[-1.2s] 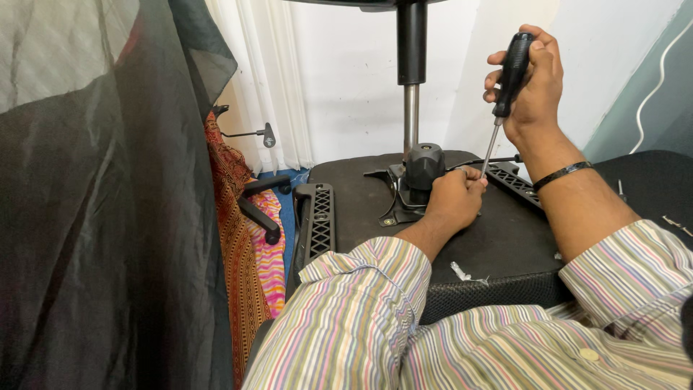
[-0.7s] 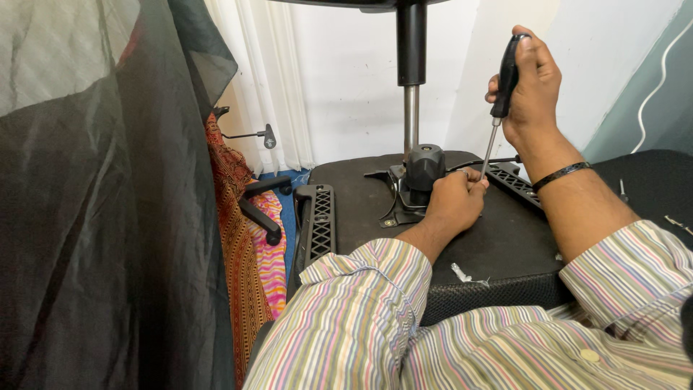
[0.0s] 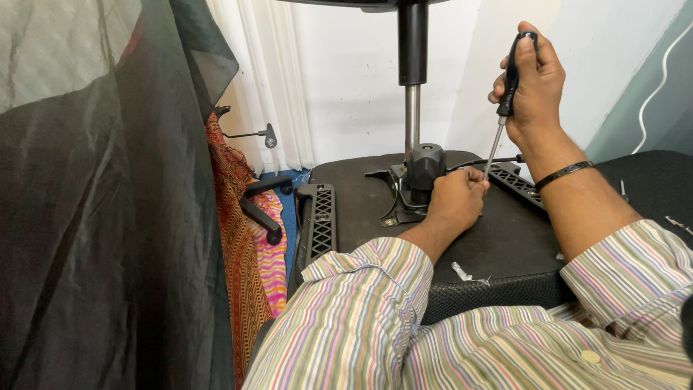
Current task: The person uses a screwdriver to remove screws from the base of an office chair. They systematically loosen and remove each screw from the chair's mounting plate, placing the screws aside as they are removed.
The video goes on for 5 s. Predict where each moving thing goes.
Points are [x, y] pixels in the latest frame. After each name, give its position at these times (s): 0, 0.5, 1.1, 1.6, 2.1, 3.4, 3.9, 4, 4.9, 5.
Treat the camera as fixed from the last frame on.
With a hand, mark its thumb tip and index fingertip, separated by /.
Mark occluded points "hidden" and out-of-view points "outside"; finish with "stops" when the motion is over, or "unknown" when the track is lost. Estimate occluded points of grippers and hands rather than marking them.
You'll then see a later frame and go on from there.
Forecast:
black-handled screwdriver: [505, 110] [504, 111] [507, 111] [502, 111] [499, 110] [495, 109] [498, 110] [503, 111] [487, 88] [482, 84]
left hand: [484, 184]/[481, 184] [481, 181]/[483, 180] [476, 177]/[482, 176] [480, 167]/[479, 146] [480, 175]/[481, 160] [480, 178]/[479, 171] [484, 178]/[480, 175] [481, 178]/[482, 171] [466, 161]/[472, 154] [456, 154]/[462, 145]
right hand: [525, 41]/[516, 26] [542, 44]/[523, 27] [539, 41]/[522, 30] [528, 38]/[519, 26] [525, 46]/[518, 26] [527, 43]/[516, 25] [518, 45]/[514, 26] [535, 44]/[517, 27] [535, 54]/[520, 44] [513, 81]/[509, 69]

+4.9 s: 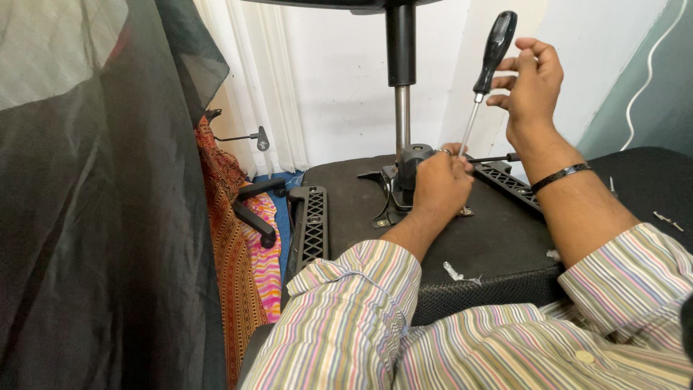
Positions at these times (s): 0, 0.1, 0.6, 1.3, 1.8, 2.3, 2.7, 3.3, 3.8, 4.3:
black-handled screwdriver: [482, 88] [477, 83] [477, 73] [479, 74] [477, 93] [439, 121] [438, 126] [437, 133] [446, 137] [545, 119]
small metal screw: [465, 209] [465, 209] hidden hidden [465, 152] [471, 157] [472, 157] [473, 156] [484, 149] hidden
left hand: [462, 161]/[468, 153] [452, 154]/[458, 145] [450, 144]/[453, 140] [449, 145]/[454, 144] [471, 156]/[459, 167] [464, 147]/[459, 158] [462, 143]/[456, 157] [470, 140]/[467, 149] [476, 145]/[464, 159] [550, 151]/[533, 175]
right hand: [529, 52]/[514, 43] [508, 80]/[503, 69] [465, 201]/[468, 201] [471, 207]/[472, 210] [476, 150]/[468, 149] [471, 147]/[466, 141] [480, 146]/[471, 141] [482, 146]/[474, 135] [489, 145]/[487, 141] [543, 166]/[548, 166]

